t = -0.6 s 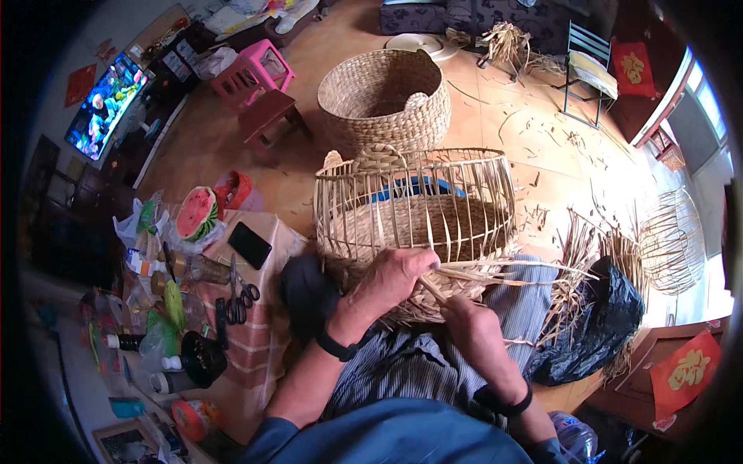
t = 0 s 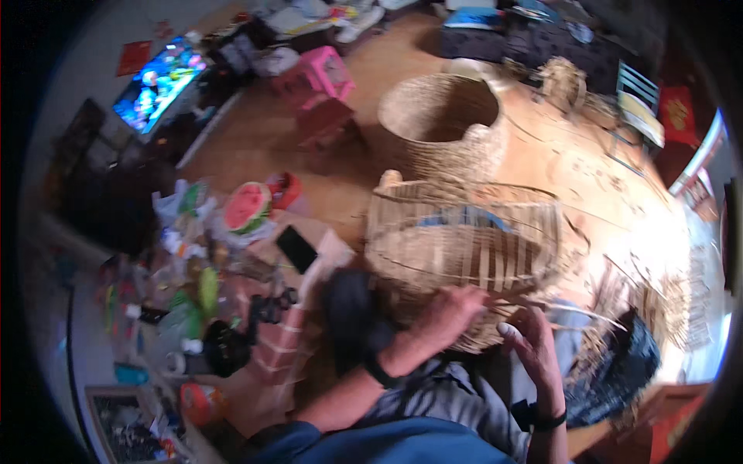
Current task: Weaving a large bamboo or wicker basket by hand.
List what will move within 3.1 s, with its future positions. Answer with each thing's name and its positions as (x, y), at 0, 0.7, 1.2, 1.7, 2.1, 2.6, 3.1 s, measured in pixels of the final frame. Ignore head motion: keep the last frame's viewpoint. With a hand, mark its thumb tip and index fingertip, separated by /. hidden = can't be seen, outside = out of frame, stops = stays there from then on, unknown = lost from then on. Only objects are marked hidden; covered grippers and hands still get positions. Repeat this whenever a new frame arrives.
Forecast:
straw weaving strand: (519, 303) (513, 223) (499, 222) (504, 239) (513, 281) (512, 275) (475, 276)
left hand: (475, 306)/(481, 298) (486, 300)/(486, 291) (484, 303)/(490, 288) (483, 301)/(484, 289) (489, 305)/(488, 296) (498, 307)/(484, 306) (446, 299)/(436, 309)
right hand: (509, 319)/(512, 312) (503, 253)/(506, 248) (501, 249)/(503, 253) (505, 267)/(509, 247) (520, 314)/(523, 306) (509, 298)/(516, 296) (476, 297)/(480, 301)

